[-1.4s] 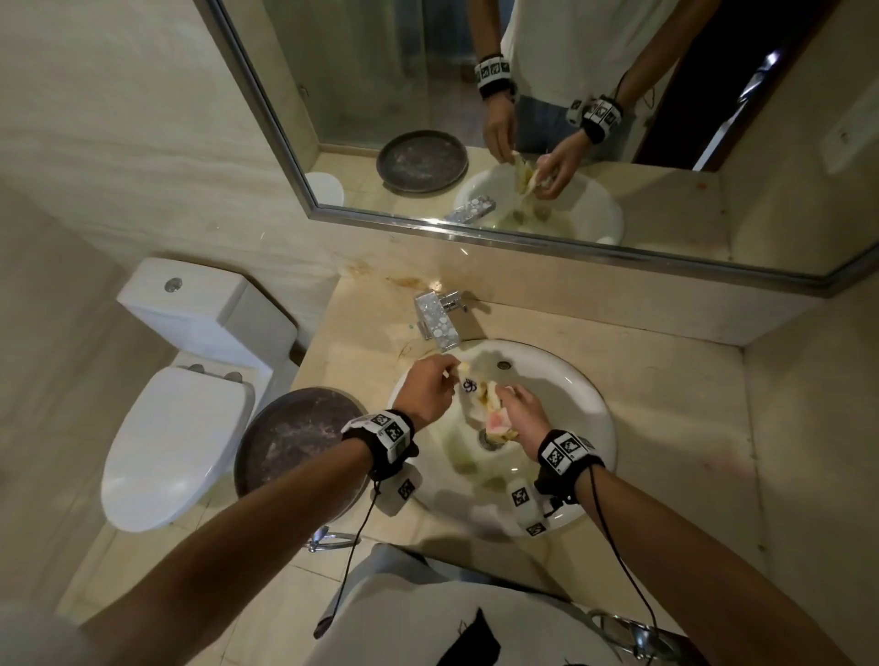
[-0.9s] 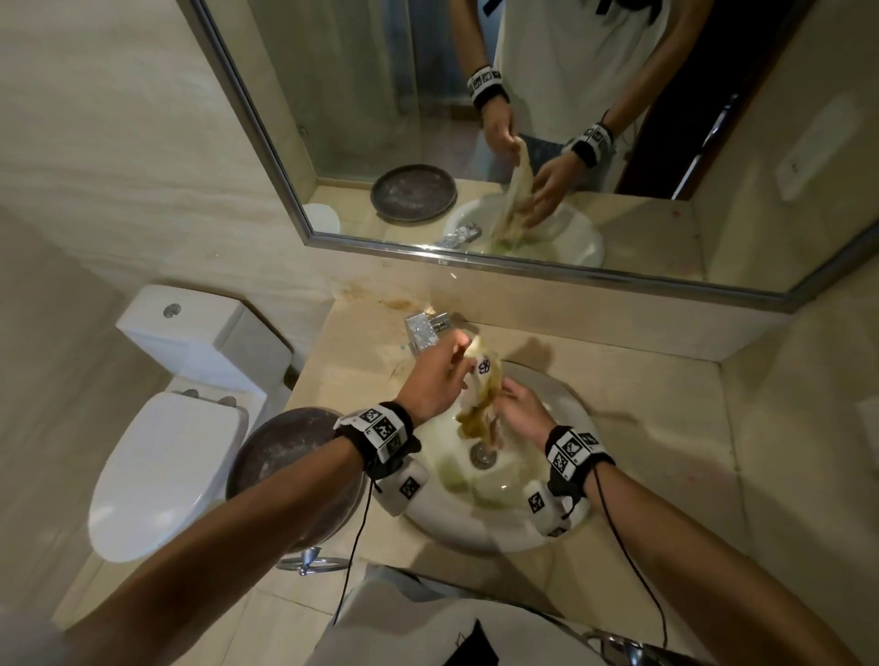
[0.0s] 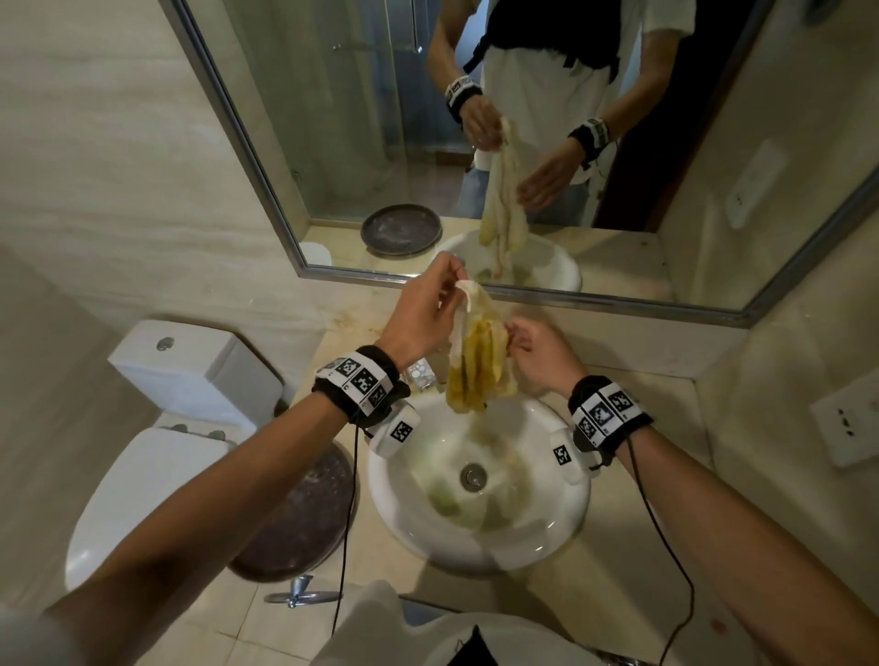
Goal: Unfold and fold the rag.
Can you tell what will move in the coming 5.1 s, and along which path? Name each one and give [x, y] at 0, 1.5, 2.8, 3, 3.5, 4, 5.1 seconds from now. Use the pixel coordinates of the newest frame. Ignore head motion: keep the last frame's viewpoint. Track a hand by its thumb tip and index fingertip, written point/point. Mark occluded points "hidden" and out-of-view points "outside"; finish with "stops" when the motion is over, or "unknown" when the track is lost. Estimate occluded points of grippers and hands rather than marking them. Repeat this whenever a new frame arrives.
white and yellow rag: [477, 350] [446, 341] [485, 365] [493, 360] [498, 365] [498, 360] [482, 393]
left hand: [462, 289]/[462, 282] [461, 264]/[460, 274] [435, 300]/[425, 301] [441, 298]/[433, 301] [435, 282]/[429, 292] [452, 317]/[446, 323] [495, 357]/[499, 349]
right hand: [508, 345]/[494, 341] [458, 369]/[455, 348] [556, 338]/[550, 340] [546, 326]/[547, 323] [571, 328]/[565, 328] [548, 334]/[546, 339] [492, 342]/[491, 344]

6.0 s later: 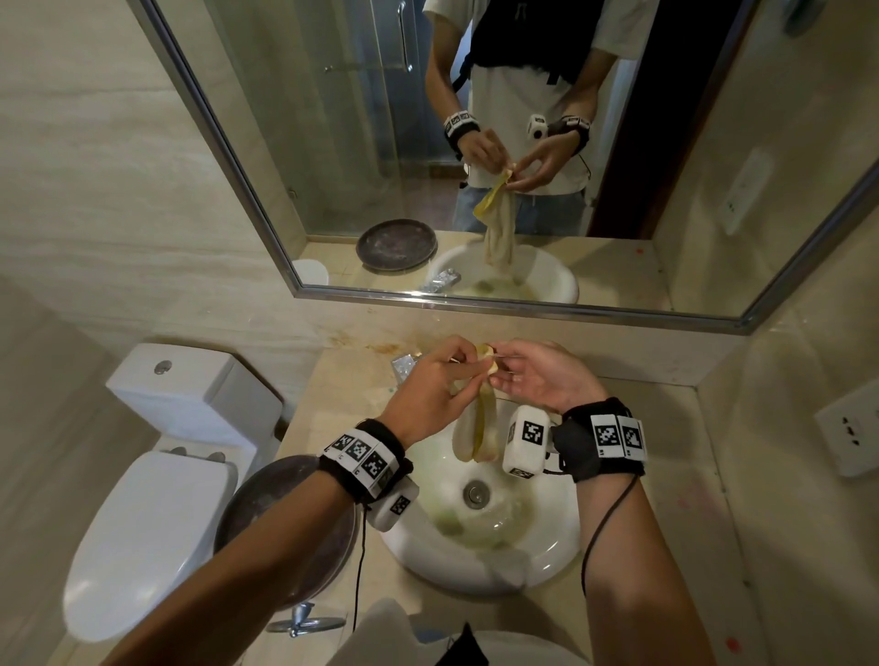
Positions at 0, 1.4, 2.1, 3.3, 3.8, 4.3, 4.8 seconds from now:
white and yellow rag: [478, 409] [496, 394] [467, 410] [482, 399] [478, 398] [484, 400] [476, 369]
left hand: [484, 376]/[494, 363] [442, 363]/[456, 353] [438, 369]/[449, 363] [492, 371]/[487, 360] [493, 358]/[476, 342] [498, 355]/[471, 352] [492, 398]/[474, 338]
right hand: [492, 352]/[485, 349] [543, 365]/[533, 344] [527, 372]/[512, 372] [493, 355]/[491, 348] [497, 354]/[483, 336] [487, 375]/[483, 338] [472, 341]/[474, 343]

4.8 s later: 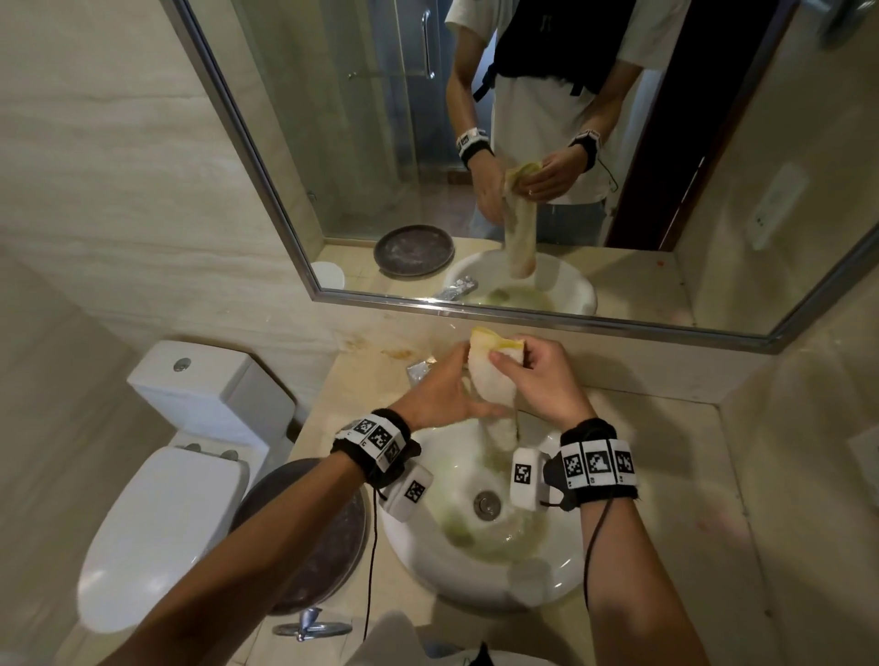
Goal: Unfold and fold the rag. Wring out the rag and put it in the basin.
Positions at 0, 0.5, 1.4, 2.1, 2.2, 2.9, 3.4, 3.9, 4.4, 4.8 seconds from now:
white and yellow rag: [494, 382] [518, 358] [481, 401] [485, 417] [486, 420] [485, 426] [490, 448] [492, 458] [490, 485] [491, 479]
left hand: [510, 412]/[493, 350] [492, 442]/[489, 429] [477, 388]/[478, 398] [478, 464]/[490, 425] [479, 467]/[493, 434] [475, 446]/[471, 437] [475, 468]/[485, 456] [474, 454]/[481, 437] [467, 474]/[488, 454] [475, 498]/[465, 488]
right hand: [492, 353]/[494, 355] [549, 317]/[550, 314] [486, 398]/[486, 396] [502, 407]/[494, 391] [499, 409]/[493, 395] [502, 435]/[494, 392] [491, 465]/[492, 432] [503, 486]/[500, 476] [498, 522]/[499, 509] [506, 494]/[503, 491]

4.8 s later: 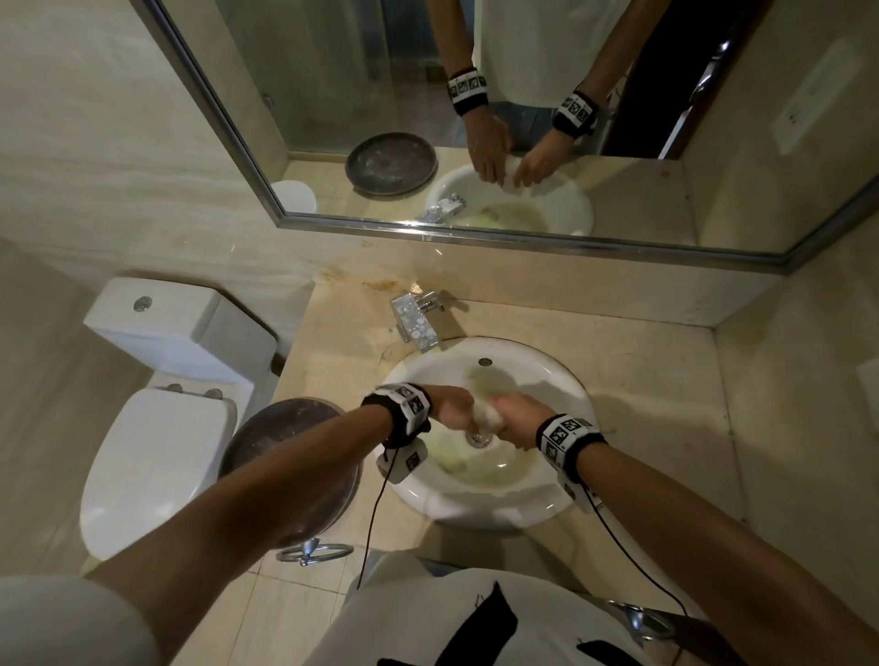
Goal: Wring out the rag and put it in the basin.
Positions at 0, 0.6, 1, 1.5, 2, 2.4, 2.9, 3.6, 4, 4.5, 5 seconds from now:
white and yellow rag: [485, 413] [485, 399] [491, 398] [484, 412] [481, 427] [480, 425] [481, 415] [487, 391] [491, 392] [489, 409] [480, 426]
left hand: [469, 434]/[458, 423] [472, 433]/[472, 421] [474, 403]/[474, 386] [471, 405]/[472, 391] [462, 417]/[472, 402] [462, 415]/[471, 400] [474, 428]/[469, 418] [495, 430]/[479, 423] [472, 403]/[467, 399] [473, 405]/[474, 394] [463, 419]/[467, 407]
right hand: [500, 428]/[498, 425] [506, 393]/[491, 380] [492, 412]/[494, 403] [477, 436]/[488, 425] [469, 454]/[479, 445] [471, 455]/[480, 444] [503, 408]/[497, 406] [508, 391]/[495, 375] [487, 405]/[502, 405] [485, 435]/[497, 431] [469, 458]/[478, 442]

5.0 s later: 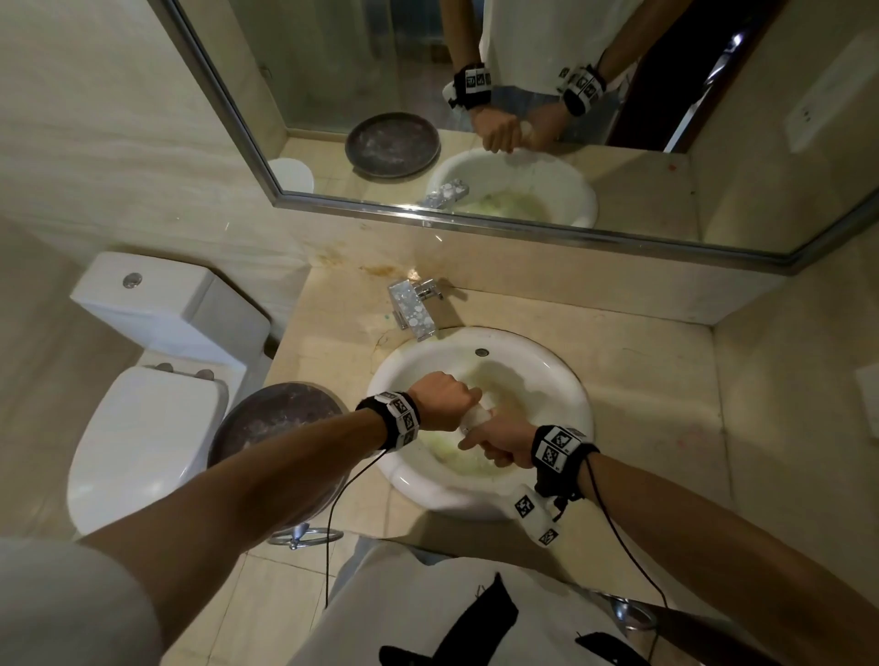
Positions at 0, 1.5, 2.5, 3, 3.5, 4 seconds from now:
white and yellow rag: [475, 417] [417, 402] [267, 430] [272, 454] stops
left hand: [459, 410]/[463, 398] [399, 386]/[395, 402] [252, 425]/[256, 440] [254, 455]/[242, 451] [252, 474]/[253, 448] [253, 466]/[257, 439]
right hand: [463, 449]/[473, 434] [430, 392]/[437, 384] [285, 442]/[296, 406] [297, 448]/[299, 440] [299, 464]/[284, 446] [290, 470]/[278, 453]

